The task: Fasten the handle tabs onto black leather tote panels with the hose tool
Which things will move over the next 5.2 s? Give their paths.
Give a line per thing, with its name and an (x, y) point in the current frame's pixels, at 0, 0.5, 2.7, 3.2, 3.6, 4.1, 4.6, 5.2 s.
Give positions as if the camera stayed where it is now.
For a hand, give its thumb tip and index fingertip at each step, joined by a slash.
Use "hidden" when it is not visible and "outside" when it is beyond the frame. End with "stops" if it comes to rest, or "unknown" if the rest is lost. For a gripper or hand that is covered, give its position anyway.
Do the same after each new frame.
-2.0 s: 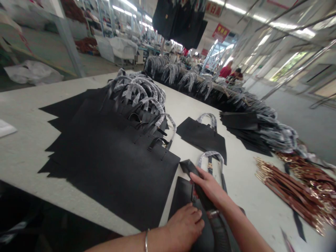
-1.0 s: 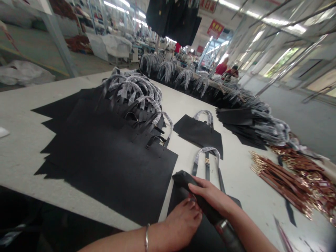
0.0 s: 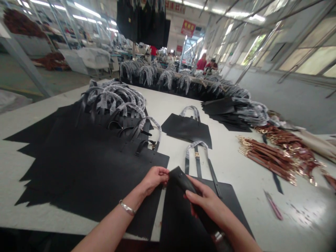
black hose tool: (193, 196) (201, 198) hidden (226, 210) (217, 226) (215, 225) (219, 232) (226, 221)
black leather tote panel with handle: (202, 223) (203, 225) hidden (197, 217) (198, 237) (199, 241) (201, 240) (198, 238)

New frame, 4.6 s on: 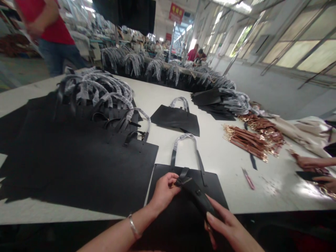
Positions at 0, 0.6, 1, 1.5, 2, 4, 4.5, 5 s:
black hose tool: (201, 201) (207, 193) (227, 206) (198, 200) (209, 198) hidden (226, 209) (217, 191)
black leather tote panel with handle: (186, 210) (184, 209) (183, 210) (183, 218) (183, 218) (175, 178) (175, 189) (174, 190)
left hand: (181, 189)/(180, 180) (177, 184)/(181, 177) (171, 168)/(168, 167) (175, 174)/(173, 166) (176, 176)/(175, 170) (212, 175)/(207, 167) (186, 172)/(186, 161) (186, 174)/(188, 165)
right hand: (206, 211)/(200, 194) (207, 192)/(206, 179) (224, 201)/(223, 191) (195, 198)/(191, 183) (204, 195)/(201, 180) unknown

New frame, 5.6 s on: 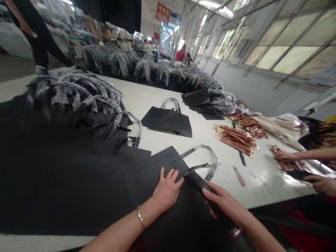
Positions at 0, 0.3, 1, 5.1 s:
black hose tool: (209, 196) (208, 190) (186, 171) hidden
black leather tote panel with handle: (171, 200) (168, 197) (165, 195) hidden
left hand: (180, 187)/(185, 178) (179, 186)/(184, 181) (179, 186)/(182, 183) (151, 125)/(157, 122)
right hand: (201, 188)/(198, 181) (198, 181)/(196, 181) (177, 164)/(177, 166) unknown

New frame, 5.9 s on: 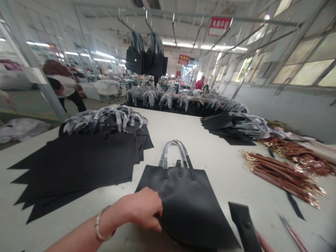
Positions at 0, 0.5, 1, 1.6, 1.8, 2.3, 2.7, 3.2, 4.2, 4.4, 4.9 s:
black hose tool: hidden (233, 240) (224, 212) (227, 236) (212, 217) (216, 229) (216, 217) (220, 251) (177, 226) (171, 216) (176, 204)
black leather tote panel with handle: (181, 203) (164, 240) stops
left hand: (159, 224)/(159, 218) outside/(198, 227) outside/(197, 225) outside/(200, 228) outside/(198, 231) (194, 251)/(196, 232) (194, 244)/(196, 228) (165, 202)/(167, 195) (158, 246)/(161, 247) (158, 244)/(159, 248) (152, 222)/(155, 216)

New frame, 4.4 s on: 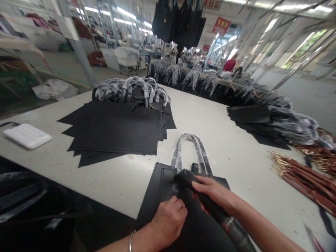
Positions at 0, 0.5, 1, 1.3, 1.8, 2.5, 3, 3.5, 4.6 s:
black hose tool: (205, 197) (210, 188) (206, 194) (209, 188) (204, 193) (196, 191) (184, 188) (195, 189) (254, 213)
black leather tote panel with handle: (186, 211) (186, 211) (186, 211) (186, 211) (186, 210) (194, 211) stops
left hand: (183, 213)/(184, 216) (178, 195)/(181, 190) (178, 194)/(177, 191) (174, 183)/(179, 177) (173, 179)/(180, 170) (172, 202)/(177, 193) (174, 203)/(178, 196) (195, 217)/(188, 198) (190, 199)/(190, 199)
right hand: (192, 184)/(188, 185) (197, 174)/(195, 168) (192, 182)/(189, 183) (197, 175)/(194, 175) (191, 181)/(190, 177) (183, 179)/(182, 173) (169, 178)/(168, 180) (181, 180)/(180, 176) (242, 198)/(239, 188)

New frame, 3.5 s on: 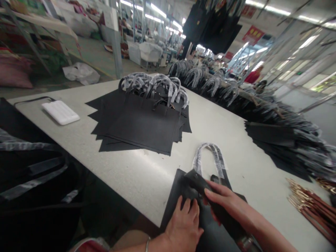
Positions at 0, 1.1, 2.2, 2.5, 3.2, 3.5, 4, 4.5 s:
black hose tool: (216, 203) (280, 246) outside outside outside (272, 247) (279, 229) (264, 220)
left hand: (206, 230)/(199, 208) (202, 210)/(201, 210) (241, 212)/(235, 211) (241, 209)/(236, 210) (227, 205)/(228, 201) (225, 205)/(226, 203) (224, 202)/(226, 199) (214, 187)/(218, 182)
right hand: (203, 190)/(197, 184) (268, 227)/(261, 213) outside outside (272, 250)/(261, 243) (259, 224)/(255, 228) (264, 207)/(264, 214) (255, 203)/(254, 207)

